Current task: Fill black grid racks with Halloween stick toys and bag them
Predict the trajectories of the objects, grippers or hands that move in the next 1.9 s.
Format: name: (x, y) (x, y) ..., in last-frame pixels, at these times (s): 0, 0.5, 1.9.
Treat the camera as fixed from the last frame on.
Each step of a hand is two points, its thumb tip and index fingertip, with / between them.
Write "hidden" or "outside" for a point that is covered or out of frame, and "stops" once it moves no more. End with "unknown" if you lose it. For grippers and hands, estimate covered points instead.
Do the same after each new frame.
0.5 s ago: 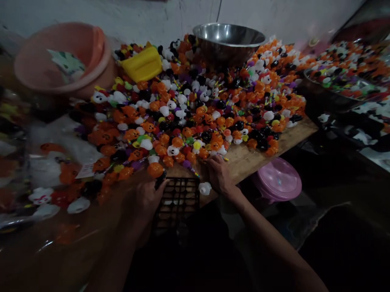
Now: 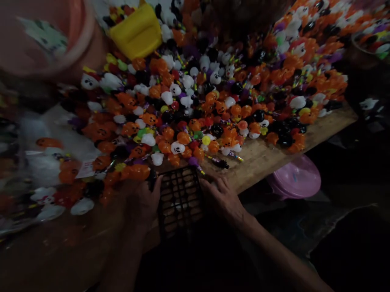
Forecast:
orange pumpkin stick toy: (140, 172) hidden (155, 164)
right hand: (208, 193)/(201, 179) (202, 152)/(194, 139) (188, 119)/(193, 129)

